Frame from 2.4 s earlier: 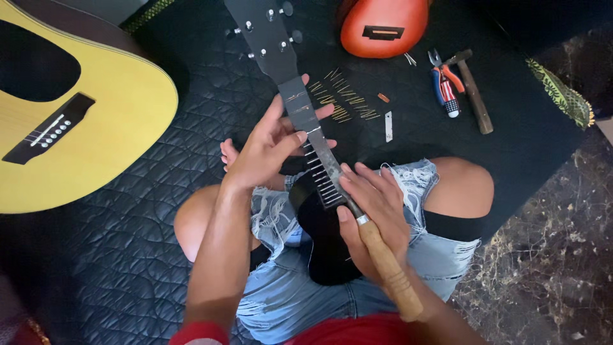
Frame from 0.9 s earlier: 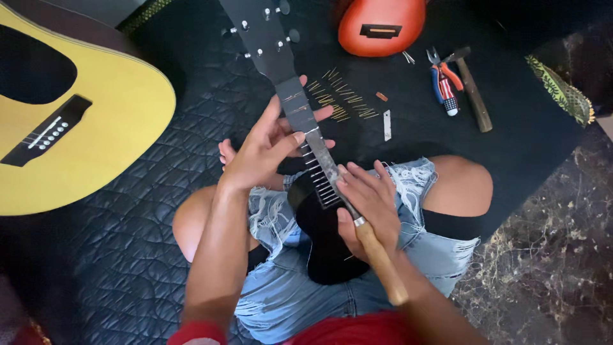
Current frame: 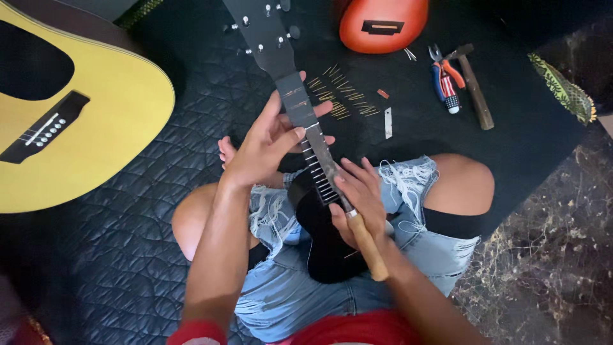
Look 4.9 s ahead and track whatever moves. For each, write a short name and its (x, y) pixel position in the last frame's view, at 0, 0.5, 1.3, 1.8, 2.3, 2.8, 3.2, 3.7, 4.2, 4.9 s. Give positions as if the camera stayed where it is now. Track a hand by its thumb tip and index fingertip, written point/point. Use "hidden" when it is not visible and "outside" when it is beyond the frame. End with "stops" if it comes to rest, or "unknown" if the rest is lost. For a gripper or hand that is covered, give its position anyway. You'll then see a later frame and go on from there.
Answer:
metal file with wooden handle: (348, 205) (350, 212) (343, 207) (339, 211) (345, 211) (348, 215) (354, 213) (357, 213) (360, 206) (355, 205)
right hand: (334, 206)/(336, 181) (331, 210)/(336, 181) (326, 207)/(330, 178) (323, 206)/(326, 179) (328, 206)/(330, 179) (330, 207)/(330, 180) (333, 204)/(335, 176) (336, 203)/(336, 176) (343, 197)/(343, 171) (336, 198)/(339, 170)

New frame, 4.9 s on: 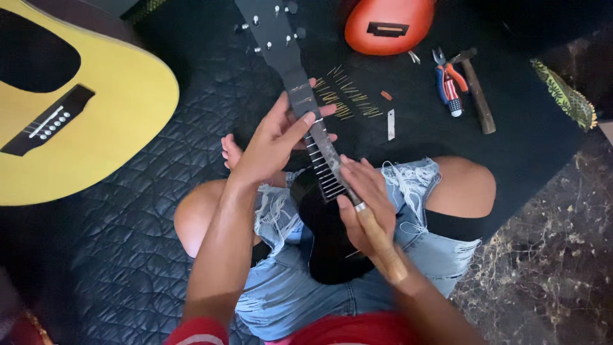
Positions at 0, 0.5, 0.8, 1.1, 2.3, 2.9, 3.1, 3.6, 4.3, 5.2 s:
black ukulele: (327, 175) (326, 175) (326, 176) (325, 174) (325, 176) (325, 176) (324, 175) (328, 175) (323, 168) (309, 165)
metal file with wooden handle: (358, 204) (357, 205) (356, 209) (353, 210) (348, 205) (356, 205) (356, 206) (384, 208) (353, 131) (335, 99)
left hand: (314, 119)/(317, 79) (315, 114)/(319, 79) (315, 115)/(317, 77) (317, 116)/(319, 79) (318, 117)/(321, 82) (314, 114)/(317, 79) (314, 117)/(318, 81) (314, 117)/(317, 80) (315, 116)/(313, 85) (289, 122)/(285, 96)
right hand: (339, 197)/(343, 169) (340, 196)/(341, 168) (336, 200)/(339, 173) (334, 200)/(336, 173) (332, 196)/(336, 172) (337, 196)/(342, 168) (337, 198)/(342, 171) (369, 199)/(368, 176) (316, 123)/(326, 116) (321, 102)/(324, 100)

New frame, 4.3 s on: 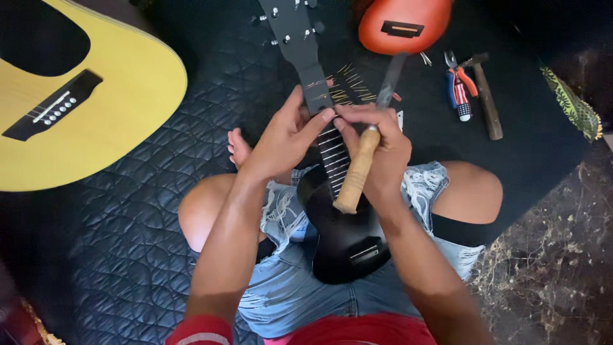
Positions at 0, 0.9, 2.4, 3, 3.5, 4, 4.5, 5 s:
black ukulele: (336, 168) (322, 164) (343, 186) (376, 216) (382, 218) (373, 209) (368, 206) (368, 206)
metal file with wooden handle: (372, 132) (347, 98) (453, 207) (596, 319) (460, 260) (429, 242) (417, 242) (422, 239)
left hand: (332, 114)/(332, 83) (305, 119)/(301, 92) (327, 128)/(328, 102) (353, 151)/(342, 113) (351, 166)/(345, 130) (355, 174)/(337, 125) (348, 171)/(335, 125) (348, 171)/(336, 126)
right hand: (334, 122)/(346, 115) (333, 100)/(336, 98) (436, 196)/(435, 165) outside/(583, 268) (431, 246)/(430, 218) (404, 221)/(397, 206) (386, 229)/(389, 205) (395, 225)/(392, 204)

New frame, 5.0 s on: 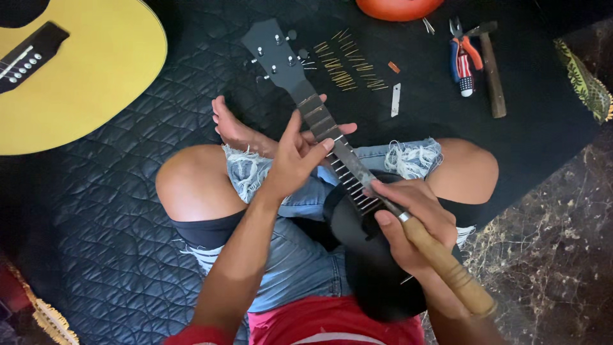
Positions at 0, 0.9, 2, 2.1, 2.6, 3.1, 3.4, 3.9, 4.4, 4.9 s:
metal file with wooden handle: (405, 218) (406, 222) (403, 223) (403, 228) (399, 225) (401, 226) (391, 236) (385, 230) stops
left hand: (333, 145)/(321, 95) (332, 146)/(322, 96) (334, 146)/(322, 97) (335, 148)/(324, 96) (330, 144)/(325, 103) (331, 145)/(326, 106) (329, 144)/(326, 107) (330, 146)/(316, 103) (331, 148)/(321, 106) (328, 150)/(321, 108)
right hand: (377, 203)/(376, 180) (373, 203)/(367, 185) (376, 207)/(369, 188) (373, 210)/(369, 190) (371, 214)/(368, 190) (369, 215)/(368, 191) (361, 221)/(359, 197) (356, 216)/(354, 193) stops

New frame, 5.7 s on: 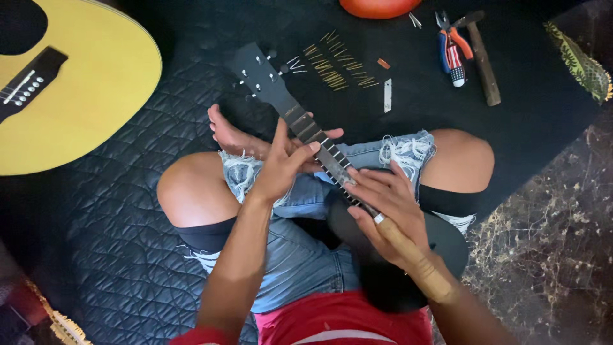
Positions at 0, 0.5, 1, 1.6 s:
metal file with wooden handle: (379, 219) (387, 216) (392, 212) (381, 219)

